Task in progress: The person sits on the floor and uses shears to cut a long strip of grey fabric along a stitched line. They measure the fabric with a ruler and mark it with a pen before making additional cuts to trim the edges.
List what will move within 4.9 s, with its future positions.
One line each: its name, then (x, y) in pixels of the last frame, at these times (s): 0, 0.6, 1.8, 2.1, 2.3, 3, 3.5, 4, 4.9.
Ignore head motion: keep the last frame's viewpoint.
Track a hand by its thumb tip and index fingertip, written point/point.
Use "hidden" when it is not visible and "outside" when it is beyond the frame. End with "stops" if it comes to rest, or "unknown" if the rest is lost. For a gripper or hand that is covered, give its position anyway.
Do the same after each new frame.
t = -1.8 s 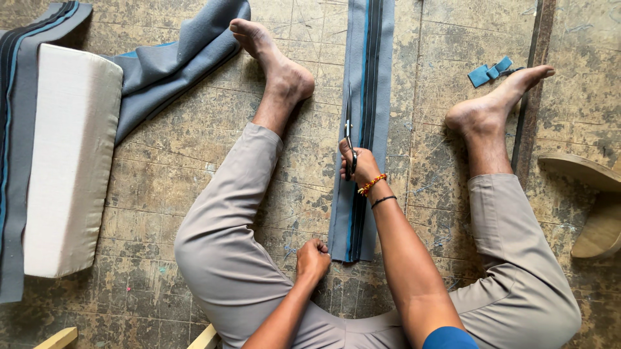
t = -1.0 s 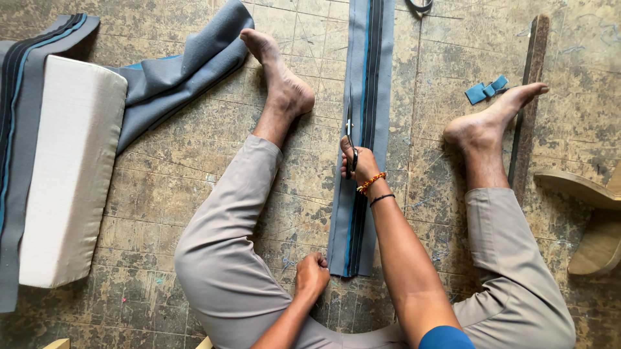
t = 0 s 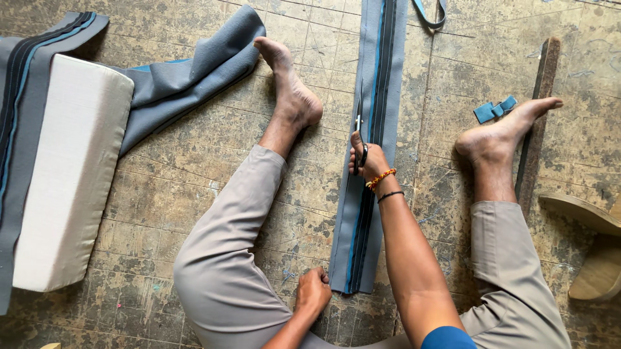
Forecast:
black tailor's shears: (358, 126) (361, 117) (363, 102) (362, 100) (364, 93) (363, 84) (363, 75) (364, 70) (364, 55)
grey fabric strip with zipper: (376, 126) (377, 123) (376, 115) (376, 116) (376, 112) (372, 142) stops
thin grey fabric offcut: hidden hidden hidden hidden hidden (342, 191) (344, 178) (345, 168) (340, 163)
left hand: (320, 285)/(326, 283) (320, 290)/(328, 287) (323, 295)/(328, 293) (323, 297)/(328, 295) (323, 299)/(328, 295) (321, 301)/(326, 300) (321, 303)/(325, 302) (318, 307)/(325, 305) (311, 309)/(319, 308)
right hand: (355, 135)/(353, 154) (357, 125)/(356, 144) (362, 108)/(361, 129) (359, 108)/(360, 128) (363, 102)/(361, 123) (361, 91)/(359, 113) (363, 81)/(361, 106) (363, 77)/(361, 101) (361, 59)/(361, 87)

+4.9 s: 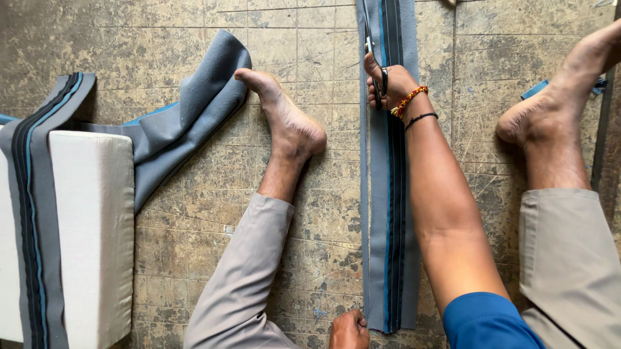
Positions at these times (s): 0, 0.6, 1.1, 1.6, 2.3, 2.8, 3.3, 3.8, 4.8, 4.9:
black tailor's shears: (370, 50) (368, 51) (370, 44) (373, 43) (374, 45) (437, 120) (460, 158) (467, 182) stops
thin grey fabric offcut: (364, 165) (363, 164) (363, 163) (364, 160) (364, 163) (364, 145) (361, 158) (383, 270) (379, 322) (419, 322)
left hand: (354, 328)/(362, 326) (355, 330)/(362, 329) (355, 333)/(362, 332) (357, 337)/(363, 335) (356, 339)/(363, 336) (363, 319)/(364, 312) (358, 308)/(357, 308) outside (383, 331)/(379, 319) (374, 321)/(365, 311)
right hand: (368, 56)/(373, 84) (363, 59)/(372, 86) (363, 47)/(371, 74) (365, 40)/(373, 67) (358, 36)/(370, 62) (412, 149)/(436, 159) (438, 196)/(462, 192) (411, 226)/(406, 192) (393, 324)/(398, 312) (432, 301)/(426, 289)

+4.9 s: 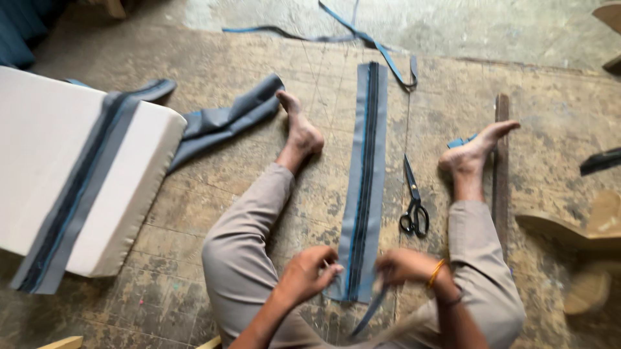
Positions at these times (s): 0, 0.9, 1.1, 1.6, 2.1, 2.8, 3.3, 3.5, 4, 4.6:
grey fabric strip with zipper: (367, 176) (366, 181) (365, 180) (364, 174) (366, 175) (369, 179) (368, 178) (369, 199) (449, 298) (428, 286)
left hand: (338, 269)/(332, 262) (343, 280)/(332, 267) (341, 278)/(334, 274) (346, 268)/(342, 262) (360, 259)/(356, 270) (373, 269)/(366, 264) (370, 242)/(363, 238) (376, 219)/(369, 216) (354, 150)/(348, 151) (285, 172)/(282, 163)
right hand: (385, 286)/(382, 278) (366, 278)/(376, 274) (366, 275)/(377, 266) (372, 268)/(367, 276) (378, 266)/(384, 277) (374, 288)/(375, 288) (373, 306)/(373, 307) (388, 344)/(387, 341) (511, 130)/(526, 124) (502, 129)/(530, 126)

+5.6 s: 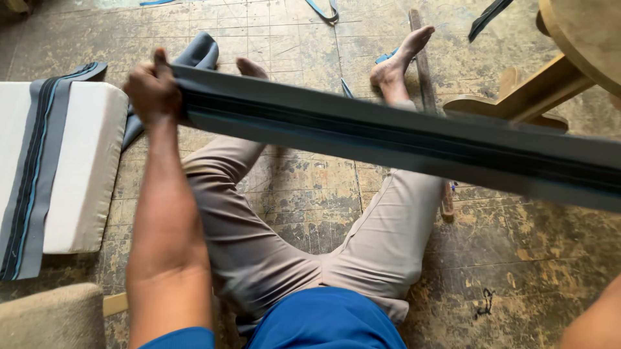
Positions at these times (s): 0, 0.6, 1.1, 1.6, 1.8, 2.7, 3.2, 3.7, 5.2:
grey fabric strip with zipper: (408, 138) (334, 78) (214, 127) (205, 145) (201, 153) (205, 147) (213, 144) stops
long brown ruler: (428, 102) (428, 102) (428, 102) (428, 102) (428, 102) (428, 102) (442, 122) (433, 123) (289, 118)
left hand: (153, 35)/(167, 77) (58, 43)/(73, 87) unknown
right hand: (506, 73)/(537, 87) (556, 13)/(582, 45) (398, 47)/(407, 68) (344, 100)/(347, 107) (275, 134)/(274, 118) (426, 151)/(432, 142) (437, 185)/(460, 178) (433, 183)/(452, 179) (317, 175)/(324, 156)

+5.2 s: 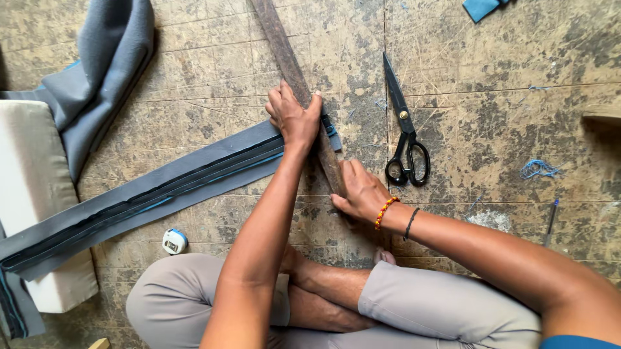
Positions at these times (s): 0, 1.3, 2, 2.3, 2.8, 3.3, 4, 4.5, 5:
long brown ruler: (296, 82) (299, 89) (312, 104) (315, 101) (313, 99) (311, 112) (313, 104) stops
blue ballpoint pen: (551, 222) (551, 222) (551, 222) (551, 222) (555, 214) (554, 218) (408, 140) (320, 107) (324, 120)
left hand: (319, 97)/(280, 80) (331, 160)/(299, 104) (333, 158)/(297, 113) (343, 196)/(325, 171) (344, 153)/(310, 99) (330, 159)/(302, 105) (339, 159)/(311, 102) stops
right hand: (332, 198)/(344, 167) (331, 197)/(342, 164) (394, 190)/(391, 167) (542, 190)/(553, 190) (542, 212)/(559, 210) (543, 223)/(560, 218) (420, 139)/(419, 128) (339, 109)/(342, 111) (345, 120)/(345, 121)

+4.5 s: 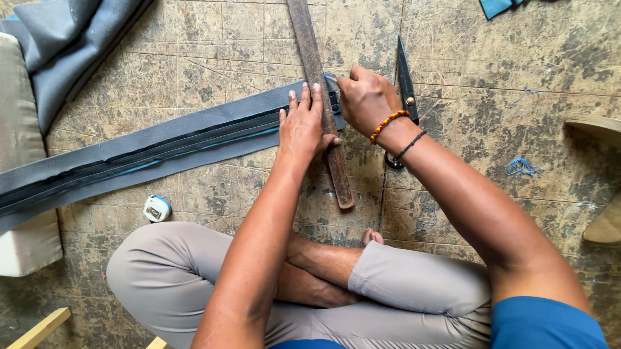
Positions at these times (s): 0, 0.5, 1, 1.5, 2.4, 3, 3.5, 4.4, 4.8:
long brown ruler: (317, 82) (319, 85) (317, 83) (317, 82) (318, 87) (316, 79) (336, 53) (461, 34) (466, 41)
blue ballpoint pen: (335, 81) (335, 96) (338, 93) (340, 44) (346, 135) (355, 101) (421, 112) (504, 126) (515, 124)
left hand: (337, 144)/(315, 84) (340, 143)/(316, 82) (338, 143)/(316, 83) (338, 143)/(315, 83) (339, 145)/(314, 82) (340, 141)/(313, 82) (381, 155)/(356, 132) (321, 145)/(311, 116) (333, 137)/(324, 94)
right hand: (345, 90)/(348, 92) (350, 101)/(349, 103) (351, 91)/(345, 92) (344, 46)/(350, 48) (353, 142)/(357, 141) (377, 125)/(367, 112) (365, 126)/(381, 102) (464, 140)/(494, 121) (410, 144)/(423, 136)

